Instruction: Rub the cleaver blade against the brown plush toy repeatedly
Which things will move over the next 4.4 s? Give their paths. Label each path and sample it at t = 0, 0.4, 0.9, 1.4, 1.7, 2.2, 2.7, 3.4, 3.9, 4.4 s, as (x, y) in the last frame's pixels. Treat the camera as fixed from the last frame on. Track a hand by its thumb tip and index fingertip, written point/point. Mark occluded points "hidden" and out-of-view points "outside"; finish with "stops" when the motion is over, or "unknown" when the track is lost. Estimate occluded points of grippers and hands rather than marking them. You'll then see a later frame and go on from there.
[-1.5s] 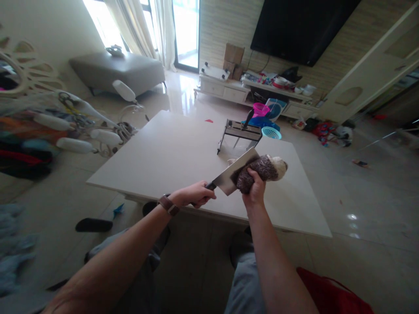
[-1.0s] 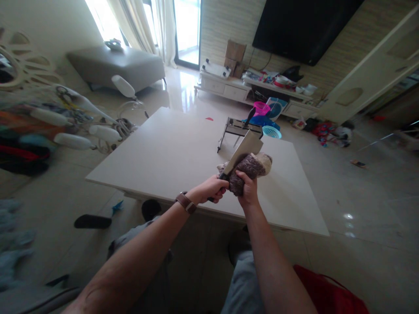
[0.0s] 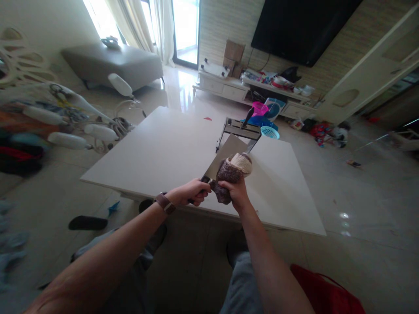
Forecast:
steel cleaver with black handle: (221, 159) (217, 159) (222, 155) (232, 151) (234, 150) (227, 154) (219, 157) (226, 153) (239, 150) (239, 150)
brown plush toy: (231, 174) (227, 175) (229, 172) (237, 171) (239, 171) (235, 172) (229, 174) (234, 170) (248, 169) (248, 169)
left hand: (211, 192)/(202, 192) (206, 190)/(196, 192) (211, 190)/(202, 190) (219, 191)/(214, 189) (221, 191)/(216, 190) (216, 191)/(209, 192) (210, 189)/(199, 190) (217, 190)/(210, 191) (232, 187)/(228, 187) (234, 186)/(230, 188)
right hand: (218, 181)/(227, 169) (214, 182)/(222, 171) (216, 178)/(223, 169) (224, 175)/(230, 168) (226, 175)/(231, 168) (222, 178)/(228, 170) (216, 181)/(223, 171) (221, 174)/(229, 166) (236, 171)/(239, 168) (236, 172)/(239, 170)

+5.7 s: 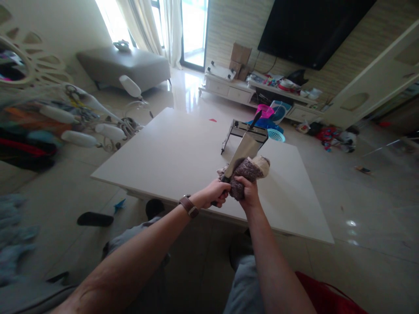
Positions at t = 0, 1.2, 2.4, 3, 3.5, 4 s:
steel cleaver with black handle: (240, 154) (241, 165) (241, 176) (235, 173) (233, 163) (244, 153)
brown plush toy: (248, 173) (256, 173) hidden (256, 172) (282, 177) (265, 169)
left hand: (230, 192)/(225, 191) (229, 196)/(220, 195) (226, 198)/(218, 196) (221, 197)/(211, 195) (216, 181)/(209, 186) (230, 176)/(223, 182)

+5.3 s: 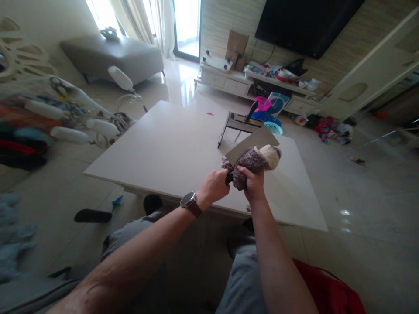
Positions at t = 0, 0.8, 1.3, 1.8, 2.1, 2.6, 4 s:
steel cleaver with black handle: (246, 147) (244, 150) (241, 151) (229, 141) (239, 151) (243, 162) (242, 163)
brown plush toy: (253, 162) (251, 166) (247, 165) (261, 165) (250, 163) (279, 172) (262, 169)
left hand: (225, 183)/(229, 180) (220, 181)/(225, 181) (219, 182)/(224, 181) (207, 173)/(206, 176) (217, 182)/(222, 182) (213, 182)/(218, 183) (215, 184)/(220, 187)
right hand: (238, 166)/(247, 160) (235, 171)/(245, 164) (235, 166)/(241, 163) (254, 164)/(257, 159) (239, 163)/(242, 160) (268, 163)/(269, 163) (252, 164)/(258, 164)

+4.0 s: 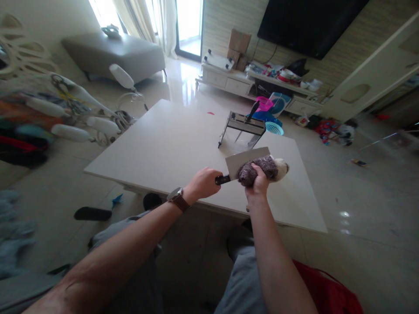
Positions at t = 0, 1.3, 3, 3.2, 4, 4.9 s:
steel cleaver with black handle: (243, 163) (237, 166) (241, 165) (241, 166) (239, 151) (237, 153)
brown plush toy: (263, 169) (268, 171) (274, 170) (279, 171) (246, 165) (246, 165)
left hand: (215, 184)/(220, 187) (206, 182)/(208, 187) (207, 181)/(210, 186) (206, 181)/(210, 186) (218, 180)/(221, 178) (215, 182)/(218, 182)
right hand: (253, 164)/(259, 164) (261, 164)/(263, 164) (266, 165)/(268, 163) (269, 165)/(271, 162) (233, 163)/(238, 161) (231, 166)/(237, 163)

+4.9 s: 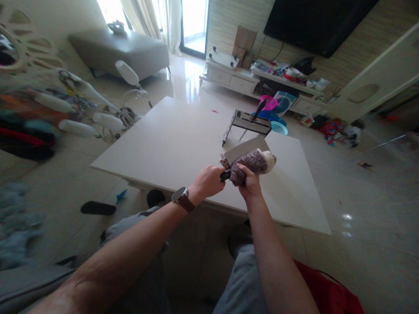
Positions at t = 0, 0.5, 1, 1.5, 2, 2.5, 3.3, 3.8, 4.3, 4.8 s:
steel cleaver with black handle: (242, 152) (242, 151) (242, 150) (242, 157) (240, 163) (240, 166) (241, 156) stops
brown plush toy: (251, 164) (251, 164) (247, 165) (257, 167) (274, 167) (280, 172) (251, 167) stops
left hand: (220, 180)/(223, 180) (221, 180)/(223, 179) (221, 179)/(224, 179) (217, 181)/(219, 183) (210, 181)/(212, 185) (207, 180)/(209, 185) (220, 182)/(223, 184) stops
right hand: (237, 164)/(242, 161) (236, 164)/(242, 161) (233, 166)/(238, 162) (242, 165)/(249, 162) (260, 163)/(265, 162) (266, 165)/(270, 163) (239, 166)/(242, 165) stops

